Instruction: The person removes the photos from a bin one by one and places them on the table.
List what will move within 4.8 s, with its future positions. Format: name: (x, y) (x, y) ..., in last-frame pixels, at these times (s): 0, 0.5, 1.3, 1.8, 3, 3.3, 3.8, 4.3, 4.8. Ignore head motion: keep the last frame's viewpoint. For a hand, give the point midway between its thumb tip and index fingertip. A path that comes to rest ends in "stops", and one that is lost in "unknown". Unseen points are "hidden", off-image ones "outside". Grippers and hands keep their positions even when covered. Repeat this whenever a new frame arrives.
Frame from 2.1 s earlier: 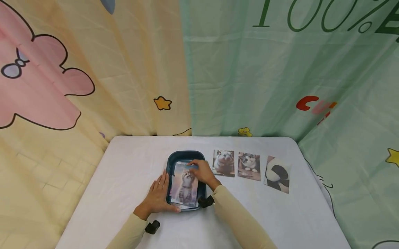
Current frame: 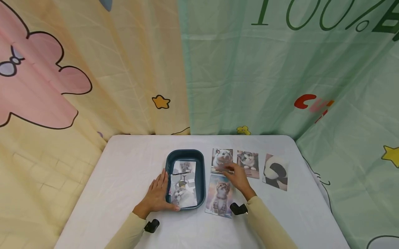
photo of pale cat with gadget on its head: (183, 190) (183, 190) (183, 192) (183, 191) (198, 181) (216, 183) (249, 193) (248, 199) (249, 201)
right hand: (221, 170) (191, 168) (179, 181) (177, 178) (200, 165) (217, 165) (248, 176) (250, 183) (226, 172)

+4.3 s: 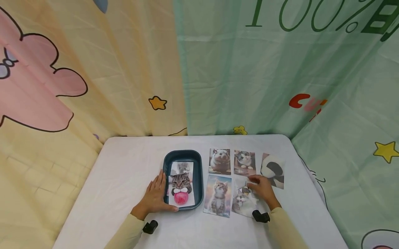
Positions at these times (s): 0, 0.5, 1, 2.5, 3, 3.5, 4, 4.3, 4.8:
photo of tabby cat with pink ball: (181, 190) (181, 190) (181, 190) (181, 191) (183, 186) (191, 180) (217, 179) (241, 183) (271, 200)
right hand: (247, 182) (223, 171) (189, 166) (176, 178) (180, 173) (195, 166) (221, 163) (243, 167) (273, 182)

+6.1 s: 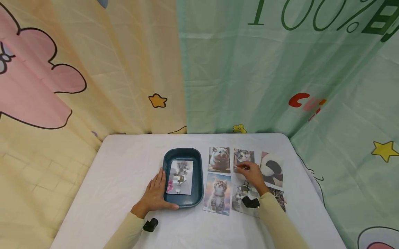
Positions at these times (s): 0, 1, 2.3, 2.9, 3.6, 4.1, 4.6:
photo of gray cat with gadget and pink flowers: (181, 177) (183, 176) (184, 184) (195, 180) (221, 179) (262, 188) (297, 201)
right hand: (236, 168) (175, 163) (178, 172) (192, 164) (223, 159) (262, 168) (297, 183)

